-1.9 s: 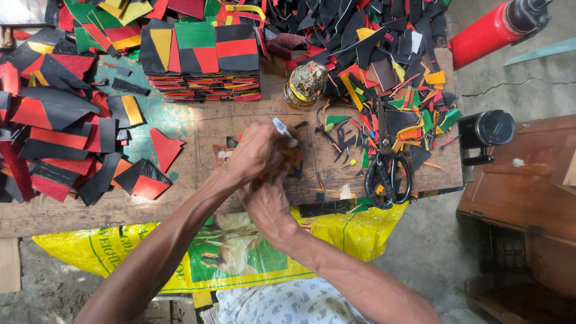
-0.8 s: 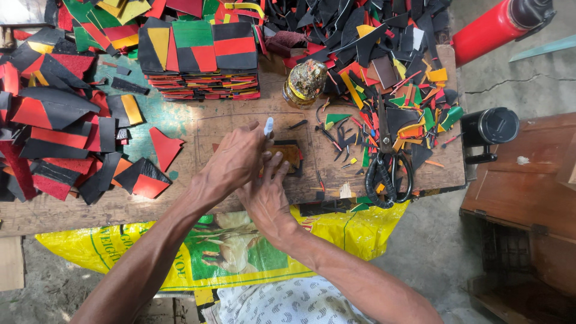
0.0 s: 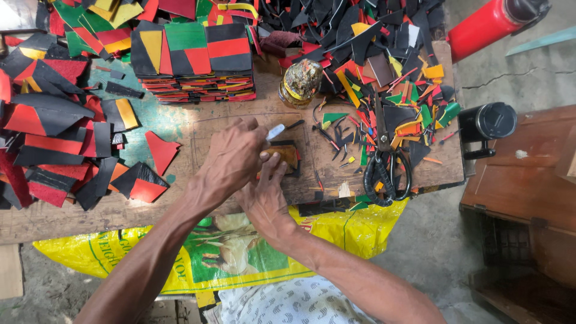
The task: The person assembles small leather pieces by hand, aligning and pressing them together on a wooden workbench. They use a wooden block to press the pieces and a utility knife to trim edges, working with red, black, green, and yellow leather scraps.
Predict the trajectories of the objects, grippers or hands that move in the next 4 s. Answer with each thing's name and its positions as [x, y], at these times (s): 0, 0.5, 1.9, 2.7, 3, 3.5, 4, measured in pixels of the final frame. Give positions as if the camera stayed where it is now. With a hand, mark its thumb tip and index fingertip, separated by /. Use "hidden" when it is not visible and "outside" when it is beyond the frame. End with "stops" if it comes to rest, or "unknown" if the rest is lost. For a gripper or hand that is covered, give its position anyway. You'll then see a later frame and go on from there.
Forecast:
white and blue pen: [274, 134] [299, 122] [217, 149] [172, 153] [179, 153] [205, 154] [211, 157]
left hand: [267, 152]/[262, 143] [292, 146]/[291, 141] [228, 160]/[235, 147] [196, 155]/[198, 150] [199, 157]/[199, 151] [215, 162]/[212, 151] [216, 167]/[216, 154]
right hand: [251, 190]/[244, 164] [249, 195]/[245, 171] [249, 194]/[233, 168] [250, 194]/[226, 166] stops

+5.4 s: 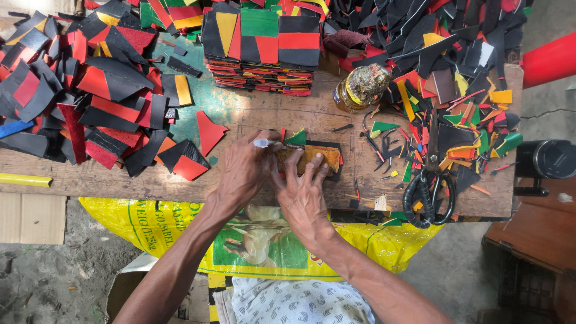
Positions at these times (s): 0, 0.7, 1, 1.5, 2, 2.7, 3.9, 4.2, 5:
white and blue pen: [265, 143] [224, 148] [234, 170] [235, 179] [226, 177] [239, 178] [260, 170] stops
left hand: [273, 152]/[279, 139] [247, 146]/[247, 135] [250, 157]/[253, 145] [243, 170]/[251, 157] [245, 173]/[250, 165] [244, 177]/[253, 165] [267, 176]/[269, 169] [266, 176]/[269, 169] [268, 177]/[273, 170]
right hand: [290, 186]/[275, 155] [289, 185]/[272, 154] [288, 186]/[272, 154] [288, 184]/[271, 152] [288, 185]/[271, 153] [289, 185]/[269, 152] [300, 181]/[270, 156] [304, 181]/[272, 158] [299, 176]/[274, 160]

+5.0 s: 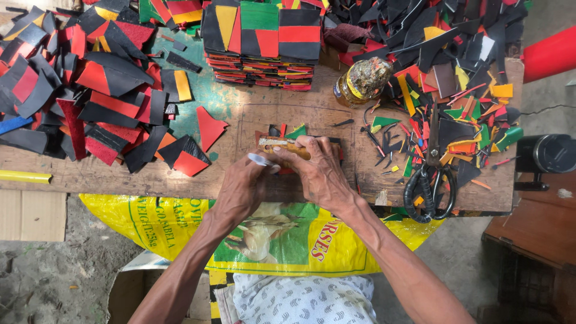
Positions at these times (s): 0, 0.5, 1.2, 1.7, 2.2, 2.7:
white and blue pen: [261, 160] [262, 159] [296, 174] [297, 187] [308, 192] [296, 190]
left hand: [271, 169]/[276, 162] [275, 168]/[279, 163] [298, 183]/[308, 166] [307, 185]/[323, 171] [312, 189]/[330, 175] [303, 190]/[319, 172]
right hand: [302, 168]/[277, 151] [311, 166]/[290, 154] [323, 163]/[296, 138] [329, 159]/[298, 139] stops

